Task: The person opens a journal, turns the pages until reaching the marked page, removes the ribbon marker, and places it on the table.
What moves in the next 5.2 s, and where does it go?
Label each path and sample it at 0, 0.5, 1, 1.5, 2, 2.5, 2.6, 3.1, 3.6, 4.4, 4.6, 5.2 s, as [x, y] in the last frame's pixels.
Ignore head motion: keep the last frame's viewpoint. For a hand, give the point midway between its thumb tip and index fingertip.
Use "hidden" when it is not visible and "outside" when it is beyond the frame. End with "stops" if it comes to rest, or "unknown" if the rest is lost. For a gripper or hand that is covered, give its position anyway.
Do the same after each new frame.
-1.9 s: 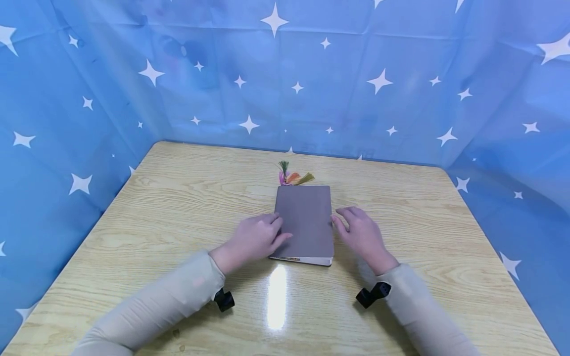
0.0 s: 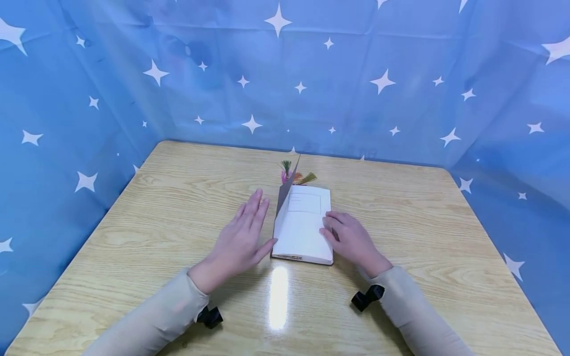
brown-covered journal: [299, 222] [286, 220] [279, 219] stops
left hand: [277, 221] [254, 219] [249, 224] [251, 230] [252, 234] unknown
right hand: [329, 227] [328, 230] [327, 230] [328, 230] [328, 232] [328, 241] [328, 242] [326, 241] [324, 237] [319, 223] [316, 222] [311, 219]

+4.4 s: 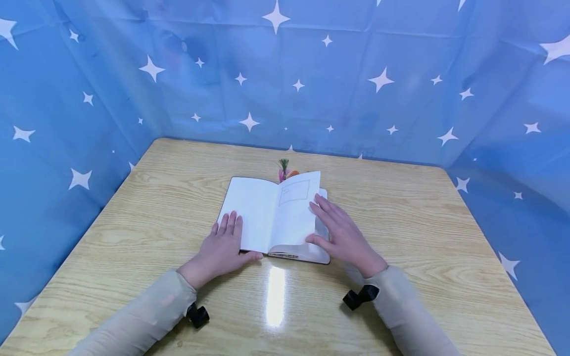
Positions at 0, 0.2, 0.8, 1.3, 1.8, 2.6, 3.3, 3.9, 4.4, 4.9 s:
left hand: [257, 234] [257, 234] [260, 230] [263, 229] [266, 227] [258, 225] [260, 227] [259, 232] stops
right hand: [316, 222] [313, 221] [308, 218] [309, 218] [306, 223] [309, 234] unknown

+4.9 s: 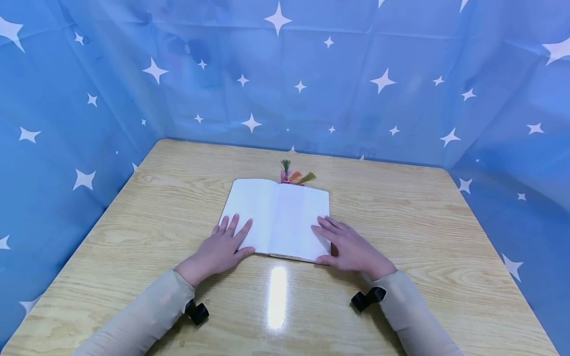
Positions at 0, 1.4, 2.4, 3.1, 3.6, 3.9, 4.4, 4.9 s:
left hand: [260, 235] [262, 236] [266, 233] [265, 227] [264, 225] [261, 225] [250, 223] [252, 224]
right hand: [321, 244] [314, 237] [306, 228] [307, 229] stops

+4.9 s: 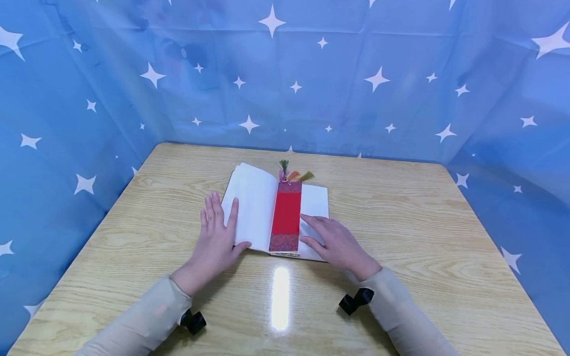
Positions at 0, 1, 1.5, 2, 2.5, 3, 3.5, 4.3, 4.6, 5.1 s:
red bookmark with pink tassel: [287, 217] [287, 217] [287, 217] [286, 217] [285, 217] [292, 215] [299, 218] [321, 217] [329, 218] [342, 221]
left hand: [250, 223] [254, 234] stops
right hand: [309, 229] [308, 211] [305, 206] [305, 208] [305, 215] [308, 210] [315, 211] [338, 212] [347, 214] [360, 216]

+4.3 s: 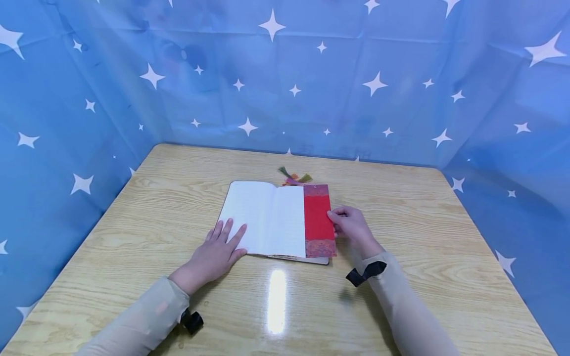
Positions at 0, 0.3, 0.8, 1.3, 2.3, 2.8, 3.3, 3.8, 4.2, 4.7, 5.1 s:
red bookmark with pink tassel: [319, 220] [327, 221] [340, 224] [348, 227] stops
right hand: [336, 214] [345, 216] [358, 219] [366, 223] [360, 222] [346, 223] [324, 236] [319, 243] [317, 242] [315, 238] [311, 232]

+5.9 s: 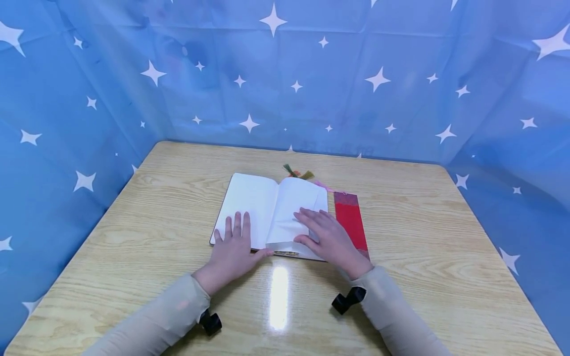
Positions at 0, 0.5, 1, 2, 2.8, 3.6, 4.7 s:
right hand: [302, 229] [305, 227] [310, 224] [314, 227] [321, 235] [322, 244] [314, 237]

